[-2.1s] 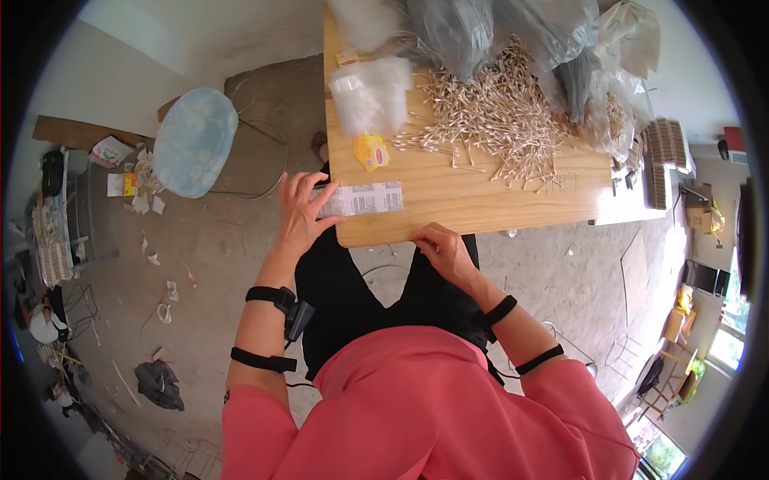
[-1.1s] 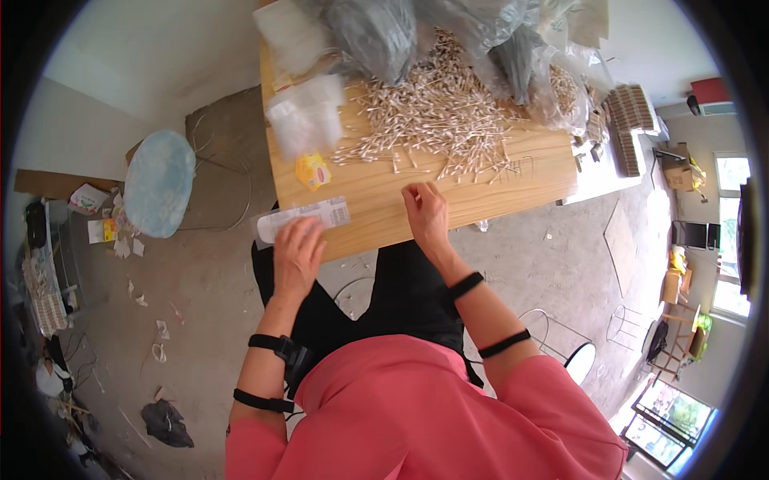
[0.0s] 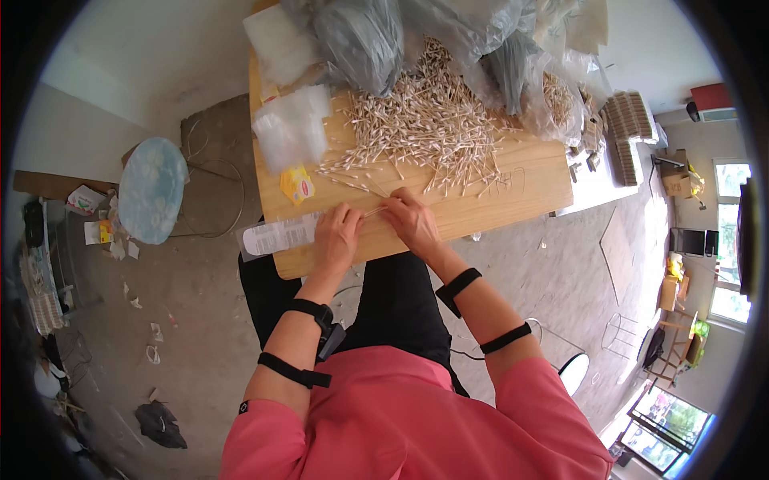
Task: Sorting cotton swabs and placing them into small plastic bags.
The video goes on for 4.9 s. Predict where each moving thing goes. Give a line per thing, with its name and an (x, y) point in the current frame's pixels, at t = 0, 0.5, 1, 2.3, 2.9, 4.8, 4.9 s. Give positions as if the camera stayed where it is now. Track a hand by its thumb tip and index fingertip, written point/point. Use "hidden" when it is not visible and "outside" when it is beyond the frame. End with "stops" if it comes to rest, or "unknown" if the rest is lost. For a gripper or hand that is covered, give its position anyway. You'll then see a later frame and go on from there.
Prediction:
left hand: (362, 222)/(358, 216) (349, 241)/(349, 238) (359, 239)/(359, 220) (356, 243)/(357, 237) (355, 245)/(356, 234) (364, 248)/(361, 218) (363, 247)/(361, 218)
right hand: (384, 212)/(384, 205) (393, 222)/(399, 220) (397, 217)/(399, 211) (380, 216)/(383, 213) (383, 217)/(386, 216) (375, 193)/(376, 189) (377, 193)/(379, 190)

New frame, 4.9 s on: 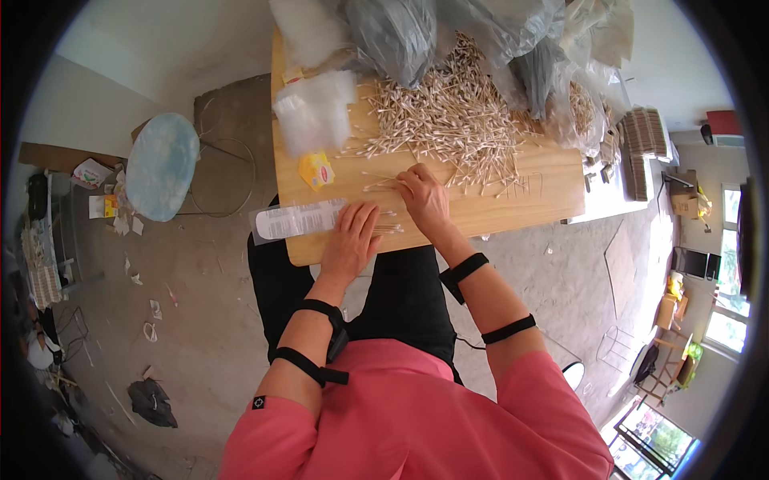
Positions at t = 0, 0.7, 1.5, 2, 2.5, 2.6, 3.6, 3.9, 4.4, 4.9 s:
bundle of cotton swabs: (386, 224) (386, 223) (386, 221) (386, 219) (386, 219) (386, 219) (384, 219) (384, 216) (384, 213) (380, 209)
left hand: (378, 238)/(378, 208) (377, 238)/(376, 207) (376, 238)/(378, 207) (377, 236)/(376, 203) (375, 237)/(377, 204) (376, 237)/(378, 204) (377, 236)/(377, 204) (378, 237)/(377, 204) (378, 237)/(372, 198) (373, 225)/(363, 180)
right hand: (396, 185)/(398, 181) (407, 193)/(410, 191) (395, 170)/(395, 165) (391, 169)/(392, 170) (367, 162)/(367, 157) (374, 163)/(373, 161) (362, 162)/(364, 159) (390, 189)/(395, 187) (392, 190)/(394, 189) (414, 204)/(414, 195)

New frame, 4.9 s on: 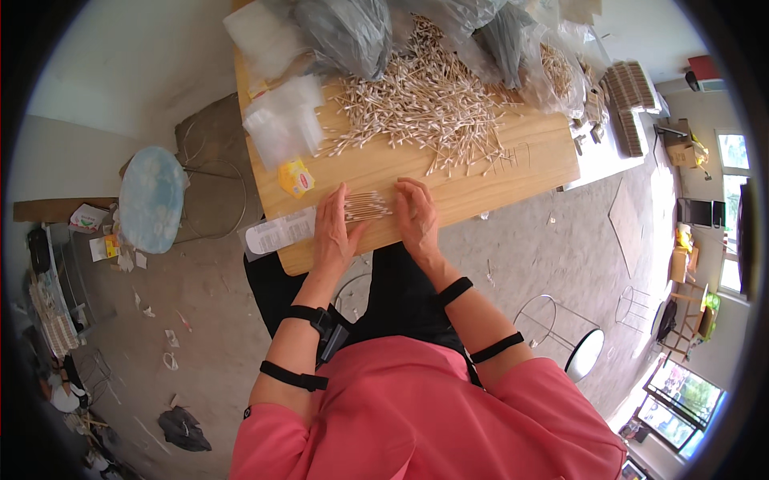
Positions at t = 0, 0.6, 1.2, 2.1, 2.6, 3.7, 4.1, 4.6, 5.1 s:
bundle of cotton swabs: (365, 206) (357, 207) (335, 216) (336, 212) (326, 216) (307, 222) (291, 225) (298, 224) (299, 225)
left hand: (362, 223)/(343, 181) (349, 198)/(337, 176) (344, 263)/(319, 229) (309, 242)/(293, 233) (300, 229)/(292, 229) (269, 237)/(248, 237) (273, 228)/(276, 226) (284, 231)/(277, 226) (287, 229)/(278, 226)
right hand: (399, 196)/(397, 187) (374, 194)/(365, 181) (354, 236)/(347, 202) (352, 224)/(342, 193) (341, 226)/(330, 197) (306, 233)/(294, 203) (320, 218)/(315, 182) (327, 232)/(318, 214) (316, 232)/(319, 226)

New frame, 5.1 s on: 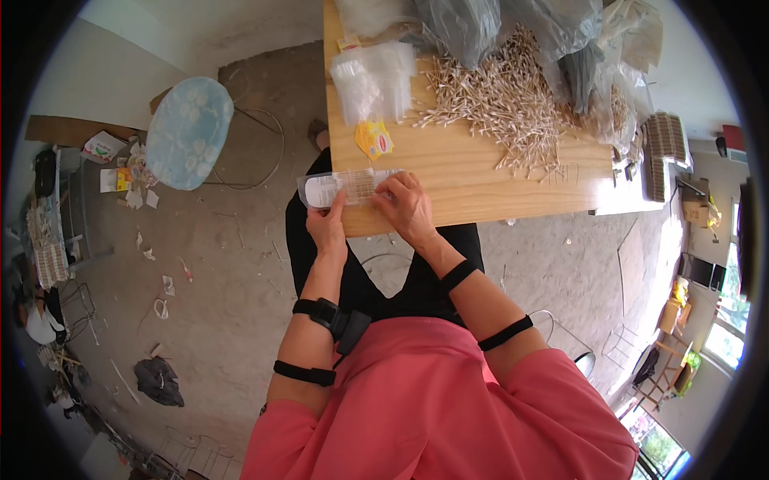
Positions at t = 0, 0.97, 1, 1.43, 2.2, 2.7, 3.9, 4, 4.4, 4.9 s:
small yellow label: hidden hidden hidden hidden hidden (376, 139) (386, 138) (390, 138) (391, 140) (379, 215)
left hand: (343, 189)/(330, 185) (312, 181)/(320, 181) (310, 179)/(319, 179) (318, 186)/(329, 186) (353, 211)/(334, 183) (309, 176)/(318, 183) (301, 208)/(284, 193) (308, 194)/(293, 179) (344, 174)/(339, 159) (370, 214)/(368, 214)
right hand: (376, 199)/(380, 193) (363, 194)/(360, 163) (361, 194)/(356, 161) (376, 191)/(372, 159) (362, 209)/(365, 175) (391, 173)/(386, 148) (396, 136)/(405, 143) (402, 137)/(409, 143) (407, 141)/(408, 142) (385, 214)/(387, 216)

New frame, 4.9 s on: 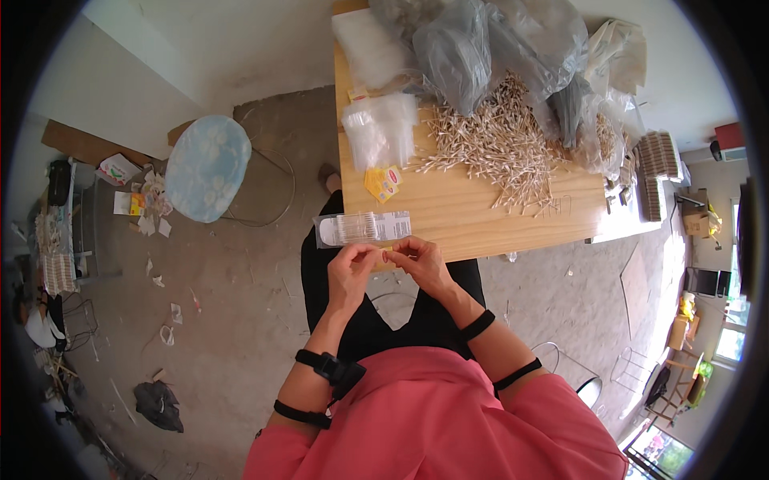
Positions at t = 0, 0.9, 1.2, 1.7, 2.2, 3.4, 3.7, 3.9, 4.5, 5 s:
small yellow label: (383, 253) (359, 229) (355, 231) stops
small cluster of loose cotton swabs: hidden hidden hidden hidden hidden (457, 187) (440, 195) stops
left hand: (375, 253)/(373, 253) (332, 220)/(328, 226) (333, 222)/(331, 225) (327, 223)/(328, 232) (327, 223)/(326, 228) (448, 206)/(455, 189) (421, 214)/(427, 203) (422, 226)/(427, 212) (423, 245)/(423, 234) (410, 259)/(408, 235)
right hand: (389, 252)/(391, 254) (367, 228)/(371, 217) (358, 227)/(366, 217) (393, 226)/(390, 207) (372, 224)/(369, 201) (461, 194)/(463, 179) (483, 216)/(483, 201) (470, 224)/(467, 212) (444, 224)/(444, 218) (448, 232)/(450, 230)

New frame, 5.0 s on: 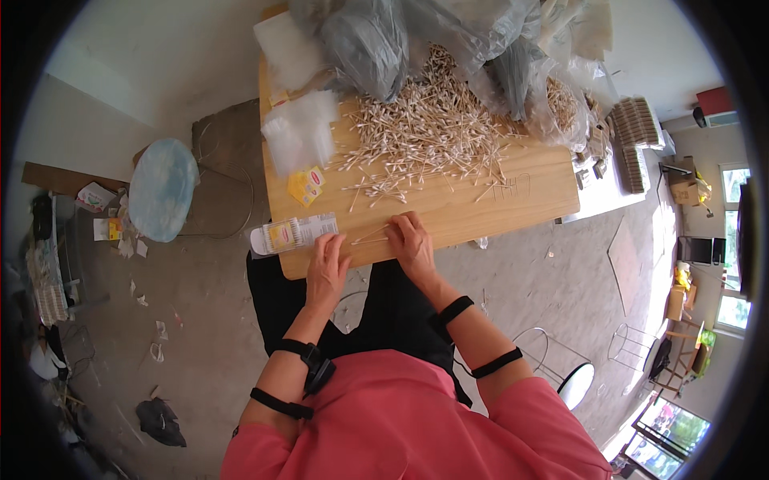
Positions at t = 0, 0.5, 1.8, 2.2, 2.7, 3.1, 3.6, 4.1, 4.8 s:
single cotton swab: hidden hidden (305, 208) (247, 324) (219, 386) (221, 386) (348, 288) (350, 244) (363, 248)
left hand: (348, 260)/(342, 236) (360, 245)/(358, 240) (283, 228)/(278, 207) (229, 328)/(231, 300) (190, 411)/(198, 378) (186, 390)/(199, 383) (236, 319)/(234, 312) (338, 267)/(340, 254) (357, 253)/(354, 232)
right hand: (386, 228)/(388, 226) (385, 202)/(385, 197) (322, 212)/(325, 206) (262, 326)/(262, 318) (255, 366)/(223, 379) (259, 376)/(222, 386) (348, 288)/(355, 284) (359, 246)/(366, 244) (370, 235)/(374, 233)

